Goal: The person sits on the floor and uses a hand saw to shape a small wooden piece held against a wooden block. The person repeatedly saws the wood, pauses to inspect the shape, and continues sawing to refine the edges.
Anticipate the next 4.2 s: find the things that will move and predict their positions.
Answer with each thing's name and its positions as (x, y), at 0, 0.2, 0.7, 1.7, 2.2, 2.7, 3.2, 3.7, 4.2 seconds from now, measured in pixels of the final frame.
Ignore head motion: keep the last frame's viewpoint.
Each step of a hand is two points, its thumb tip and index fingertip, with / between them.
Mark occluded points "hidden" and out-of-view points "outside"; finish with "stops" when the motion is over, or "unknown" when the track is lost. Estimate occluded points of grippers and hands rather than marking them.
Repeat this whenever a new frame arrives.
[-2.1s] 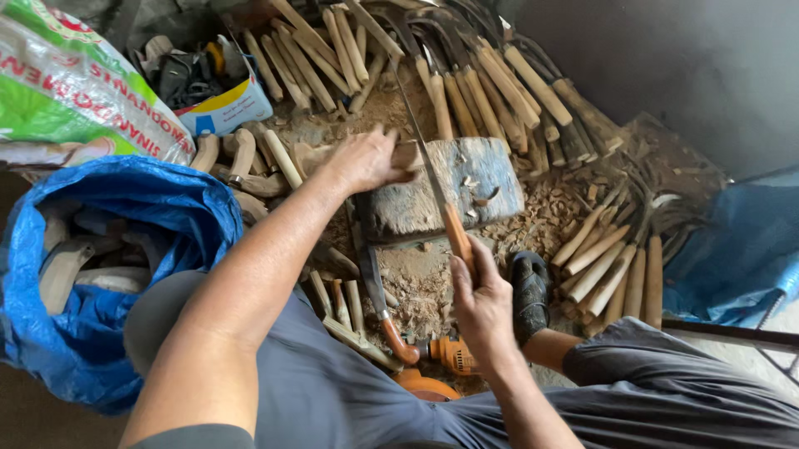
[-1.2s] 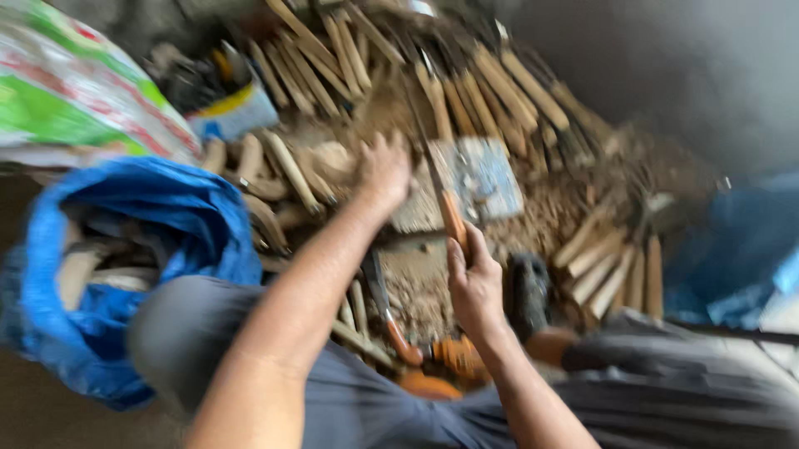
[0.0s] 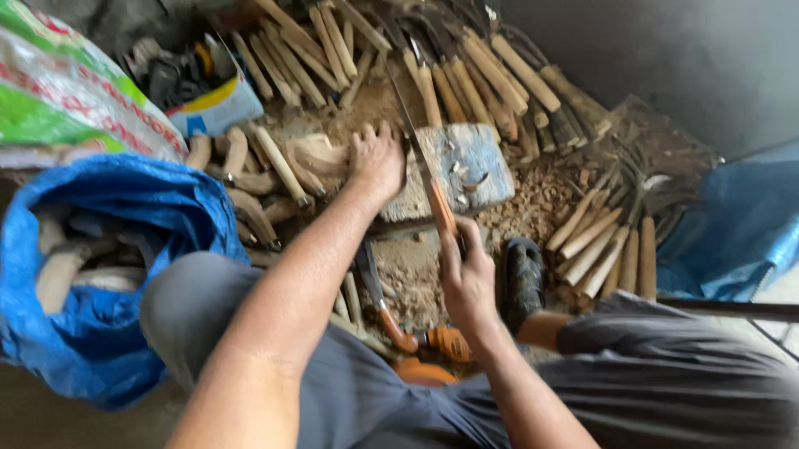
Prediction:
hand saw with orange wooden handle: (426, 175) (453, 264) (423, 164) (452, 234) (456, 240) (425, 158) (447, 212) (449, 222) (453, 243)
curved carved wooden handle piece: (347, 158) (341, 161) (346, 159) (351, 152) (350, 150) (352, 154) (348, 143) (342, 138) (339, 147)
left hand: (388, 175)/(385, 140) (385, 169)/(388, 144) (379, 164)/(394, 125) (399, 162)/(392, 133) (406, 162)/(396, 129) (381, 167)/(392, 130) (408, 156)/(396, 122) (401, 158)/(393, 129) (399, 169)/(389, 133)
right hand: (447, 243)/(448, 231) (482, 331)/(477, 305) (450, 229)/(450, 237) (482, 307)/(476, 305) (487, 321)/(480, 316) (450, 215)/(450, 224) (477, 287)/(475, 296) (478, 295)/(472, 295) (486, 315)/(480, 315)

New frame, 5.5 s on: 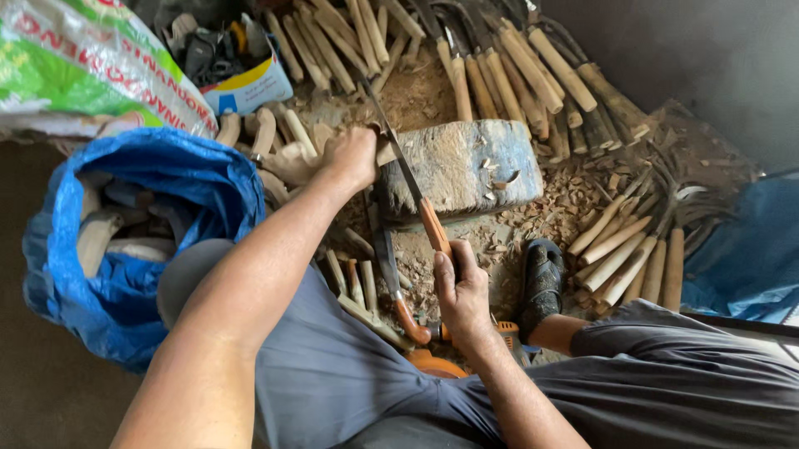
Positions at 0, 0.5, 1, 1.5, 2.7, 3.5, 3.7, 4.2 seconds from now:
hand saw with orange wooden handle: (413, 187) (433, 255) (429, 251) (429, 242) (439, 244) (436, 251) (435, 245) (416, 187)
left hand: (358, 162)/(365, 157) (356, 152)/(363, 152) (360, 146)/(363, 148) (353, 144)/(357, 150) (353, 155)/(358, 144) (359, 163)/(361, 158) (352, 151)/(359, 159) (369, 163)/(369, 165)
right hand: (440, 256)/(441, 257) (463, 321)/(461, 315) (458, 320)/(457, 303) (461, 314)/(460, 299) (466, 318)/(467, 321) (473, 347)/(479, 322) (466, 335)/(472, 311) (440, 260)/(445, 254)

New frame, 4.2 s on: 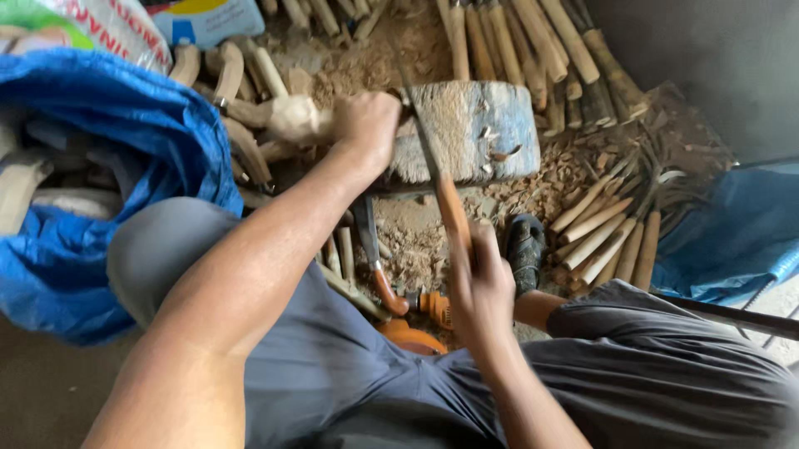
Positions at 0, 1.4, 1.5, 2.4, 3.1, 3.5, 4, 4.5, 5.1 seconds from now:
hand saw with orange wooden handle: (433, 162) (447, 233) (428, 155) (455, 241) (425, 102) (456, 209) (446, 224) (447, 227) (423, 118)
left hand: (370, 124)/(370, 128) (368, 115)/(371, 109) (365, 106)/(372, 112) (378, 117)/(376, 114) (381, 118)/(374, 115) (377, 122)/(376, 108) (371, 125)/(366, 117) (372, 127)/(370, 113) (377, 142)/(379, 136)
right hand: (455, 246)/(459, 239) (472, 315)/(476, 288) (448, 247)/(452, 247) (481, 318)/(481, 299) (450, 186)/(451, 202) (480, 291)/(484, 273) (472, 295)/(471, 269) (471, 299)/(473, 274) (439, 199)/(441, 198)

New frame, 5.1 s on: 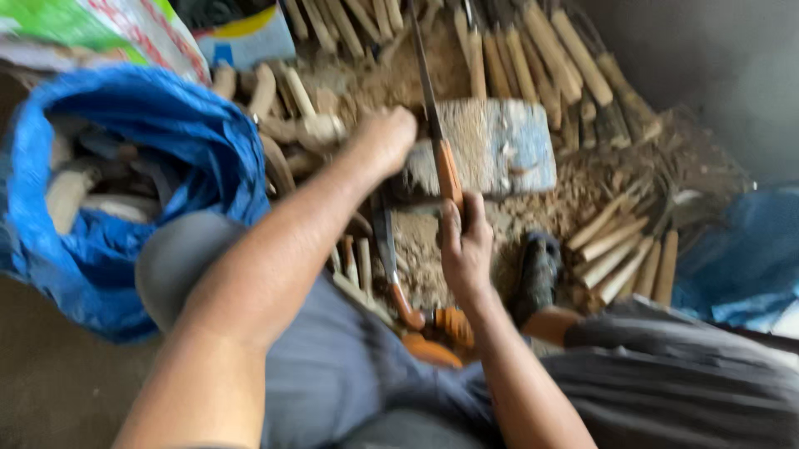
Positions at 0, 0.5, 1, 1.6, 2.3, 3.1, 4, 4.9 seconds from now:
hand saw with orange wooden handle: (436, 127) (428, 127) (451, 219) (456, 230) (461, 196) (465, 209) (451, 204) (462, 217)
curved carved wooden handle piece: (357, 135) (345, 143) (344, 147) (343, 149) (351, 124) (353, 128) (338, 130) (348, 118)
left hand: (390, 151)/(392, 146) (378, 137)/(381, 131) (384, 139)/(388, 142) (383, 134)/(390, 137) (365, 119)/(378, 113) (394, 118)/(382, 115) (375, 118)/(379, 103) (374, 135)/(379, 99)
right hand: (449, 205)/(451, 204) (445, 200)/(449, 201) (474, 312)/(475, 298) (481, 310)/(484, 293) (488, 283)/(492, 266) (487, 294)/(488, 281) (475, 288)/(480, 275) (484, 300)/(486, 284)

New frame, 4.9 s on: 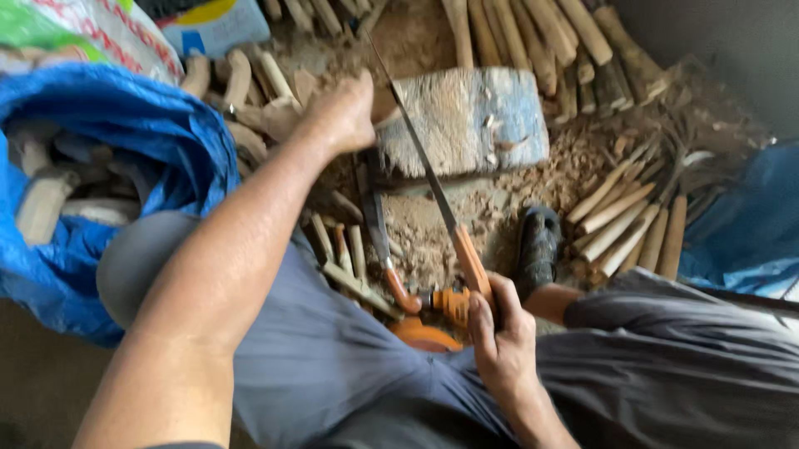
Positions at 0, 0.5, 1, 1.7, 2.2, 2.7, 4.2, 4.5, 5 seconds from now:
hand saw with orange wooden handle: (446, 212) (424, 172) (430, 161) (427, 170) (429, 152) (438, 174) (445, 203) (407, 102) (406, 99)
curved carved wooden handle piece: (325, 118) (331, 139) (327, 122) (320, 106) (329, 116) stops
left hand: (353, 134)/(355, 96) (358, 120)/(362, 113) (363, 122)/(359, 112) (361, 126)/(358, 115) (373, 127)/(367, 118) (369, 126)/(362, 113) (366, 135)/(360, 127) (368, 127)/(363, 107) (366, 118)/(361, 105)
right hand: (474, 296)/(475, 278) (451, 234)/(456, 247) (465, 236)/(464, 238) (459, 244)/(462, 240) (459, 236)/(456, 231) (473, 270)/(469, 256) (477, 291)/(475, 280) (436, 176)/(442, 182) (435, 162)/(437, 166)

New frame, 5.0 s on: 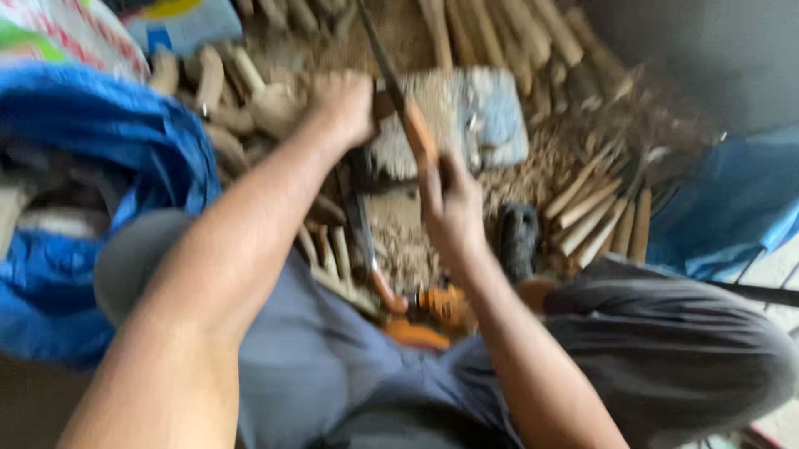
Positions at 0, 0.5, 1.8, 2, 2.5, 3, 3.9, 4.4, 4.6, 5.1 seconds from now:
hand saw with orange wooden handle: (398, 97) (392, 102) (436, 219) (397, 89) (399, 107) (396, 140) (422, 163) (403, 113) (424, 198) (431, 197)
curved carved wooden handle piece: (312, 110) (308, 112) (302, 104) (306, 95) (311, 111) (299, 119) (324, 109) (319, 92) (308, 99) (303, 88)
left hand: (354, 115)/(349, 102) (353, 114)/(346, 95) (346, 113)/(333, 102) (349, 101)/(341, 100) (354, 100)/(350, 90) (347, 103)/(341, 81) (370, 125)/(348, 72) (365, 116)/(348, 77) (358, 122)/(342, 92) (355, 110)/(343, 96)
right hand: (427, 159)/(429, 163) (419, 157)/(421, 167) (463, 281)/(458, 264) (425, 167)/(428, 175) (427, 179)/(435, 188) (428, 214)/(432, 218) (454, 244)/(451, 235) (434, 184)/(435, 186) (459, 270)/(454, 261) (467, 274)/(462, 265)

